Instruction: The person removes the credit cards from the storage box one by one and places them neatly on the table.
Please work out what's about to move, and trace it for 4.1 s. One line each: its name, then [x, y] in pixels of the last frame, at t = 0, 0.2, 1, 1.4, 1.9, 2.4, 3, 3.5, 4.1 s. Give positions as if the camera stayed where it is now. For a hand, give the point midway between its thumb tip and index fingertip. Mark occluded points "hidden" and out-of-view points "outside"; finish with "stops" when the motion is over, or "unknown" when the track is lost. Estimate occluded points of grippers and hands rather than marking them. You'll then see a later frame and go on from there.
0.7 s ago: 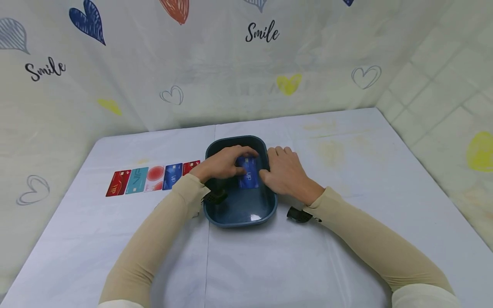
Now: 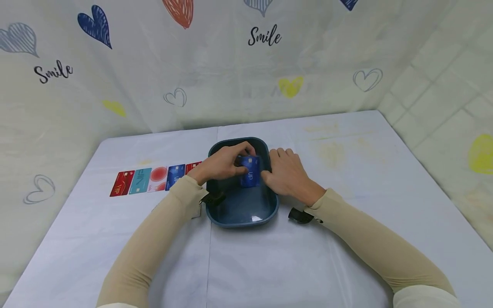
blue VIP card: [250, 171] [249, 170] [239, 163] [231, 161] [214, 159] [197, 163] [176, 174] [165, 192] [167, 201]
left hand: [258, 163] [258, 161] [245, 152] [235, 150] [218, 148] [199, 152] [178, 164] [169, 180] [172, 190]

